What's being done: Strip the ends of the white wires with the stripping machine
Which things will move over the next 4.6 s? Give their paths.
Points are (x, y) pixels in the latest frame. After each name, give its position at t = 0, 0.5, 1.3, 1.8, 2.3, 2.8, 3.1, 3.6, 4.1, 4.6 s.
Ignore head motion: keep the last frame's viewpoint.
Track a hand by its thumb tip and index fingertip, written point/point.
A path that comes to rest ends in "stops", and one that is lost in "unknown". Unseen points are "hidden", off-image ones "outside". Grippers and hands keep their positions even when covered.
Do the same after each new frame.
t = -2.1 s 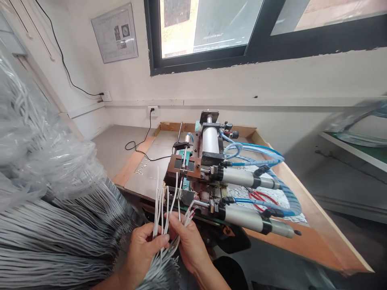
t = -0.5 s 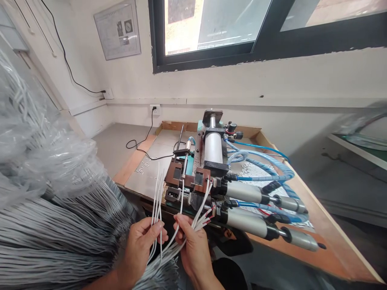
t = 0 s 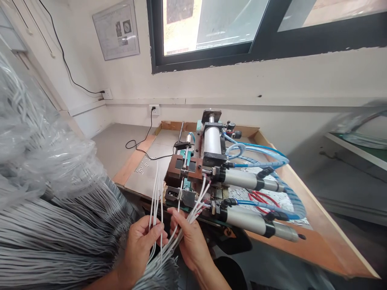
bundle of white wires: (162, 258) (163, 261) (163, 255) (163, 260) (165, 262) (163, 262) (163, 262) (166, 256) (166, 257) (174, 256)
left hand: (161, 224)/(162, 229) (167, 229)/(166, 236) (160, 220)/(165, 223) (167, 229)/(169, 238) (164, 227)/(166, 232) (164, 227)/(166, 234) (169, 231)/(170, 237) (159, 223)/(166, 227) (165, 227)/(172, 239) (179, 247)/(175, 265)
right hand: (174, 211)/(169, 213) (169, 222)/(165, 230) (181, 207)/(177, 214) (167, 220)/(164, 220) (177, 221)/(175, 229) (175, 216)/(173, 220) (171, 219)/(168, 223) (180, 212)/(179, 224) (180, 211)/(180, 223) (178, 218)/(176, 223)

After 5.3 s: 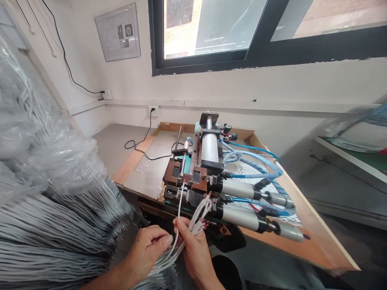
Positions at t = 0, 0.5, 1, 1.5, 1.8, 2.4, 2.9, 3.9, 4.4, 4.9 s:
bundle of white wires: (169, 258) (168, 252) (150, 277) outside outside outside outside (176, 248) (167, 269) (154, 286)
left hand: (172, 236)/(174, 248) (170, 233)/(173, 244) (160, 222)/(166, 220) (160, 260)/(163, 267) (164, 276)/(166, 289) (156, 235)/(159, 236) (159, 211)/(163, 214) (156, 195)/(160, 198) (168, 206)/(172, 202) (171, 216)/(171, 222)
right hand: (178, 218)/(174, 223) (179, 212)/(176, 218) (165, 245)/(162, 254) (171, 251)/(174, 268) (171, 264)/(177, 288) (163, 265)/(156, 252) (166, 252)/(160, 252) (183, 210)/(178, 215) (176, 231)/(169, 237) (172, 238)/(167, 239)

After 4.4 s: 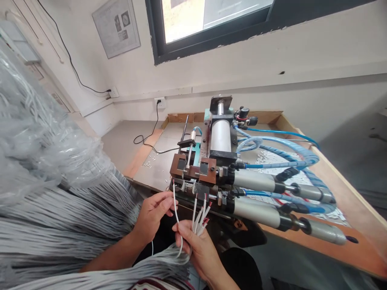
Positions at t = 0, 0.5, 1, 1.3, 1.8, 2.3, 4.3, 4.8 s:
left hand: (170, 199)/(176, 195) (173, 209)/(175, 215) (162, 192)/(169, 195) (163, 193)/(170, 196) (167, 200)/(169, 197) (176, 250)/(177, 258) (96, 230)/(103, 239) (78, 271)/(87, 265)
right hand: (180, 224)/(174, 230) (175, 231)/(172, 231) (184, 210)/(182, 212) (183, 204)/(182, 213) (180, 218)/(178, 222) (181, 235)/(184, 252) (137, 256)/(149, 228) outside/(77, 265)

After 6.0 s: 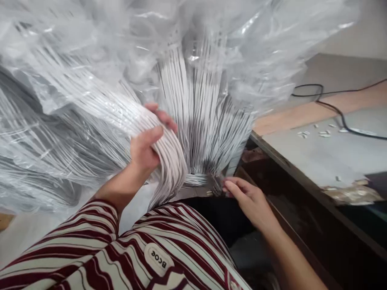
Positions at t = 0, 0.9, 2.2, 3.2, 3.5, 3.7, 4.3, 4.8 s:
bundle of white wires: (154, 137) (187, 170) (261, 227) (259, 204) (275, 193) (268, 198) (312, 207) outside
right hand: (225, 180)/(222, 180) (293, 189)/(260, 174) (256, 213)/(259, 215) (231, 211)/(234, 204) (241, 196)/(247, 190) (243, 197)/(246, 193) (278, 198)/(269, 194) outside

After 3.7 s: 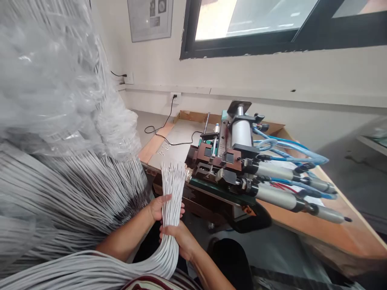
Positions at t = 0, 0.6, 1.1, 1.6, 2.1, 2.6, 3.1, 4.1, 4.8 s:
bundle of white wires: (172, 217) (182, 212) (197, 199) (197, 193) (190, 193) (189, 192) (188, 191) (189, 194) (193, 195)
left hand: (174, 195)/(182, 202) (189, 207)/(192, 201) (206, 203)/(205, 193) (208, 198)/(209, 186) (198, 195)/(196, 189) (197, 194)/(195, 189) (196, 195)/(194, 189) (197, 195)/(195, 189) (202, 196)/(201, 183)
right hand: (163, 230)/(164, 224) (173, 217)/(171, 214) (206, 199)/(201, 194) (211, 180)/(204, 185) (215, 193)/(208, 194) (219, 189)/(211, 192) (218, 179)/(209, 186) (217, 177)/(209, 184) (202, 180)/(194, 179)

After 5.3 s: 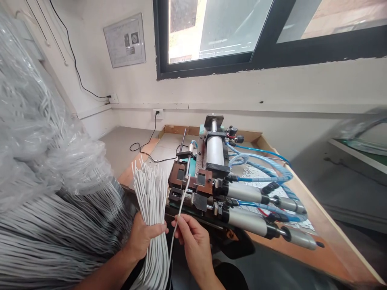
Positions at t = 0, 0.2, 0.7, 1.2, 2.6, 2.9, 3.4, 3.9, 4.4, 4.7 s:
left hand: (166, 226)/(164, 221) (167, 224)/(165, 219) (168, 228)/(166, 220) (168, 233)/(166, 226) (168, 236)/(166, 230) (168, 237)/(167, 229) (170, 234)/(168, 226) (170, 229)/(168, 223) (173, 230)/(173, 221) (172, 227)/(171, 218)
right hand: (177, 216)/(173, 223) (183, 219)/(179, 224) (180, 216)/(175, 221) (179, 219)/(175, 223) (184, 226)/(183, 234) (186, 223)/(184, 231) (175, 240)/(176, 240) (180, 218)/(175, 224) (174, 214)/(168, 216) (173, 221)/(168, 223)

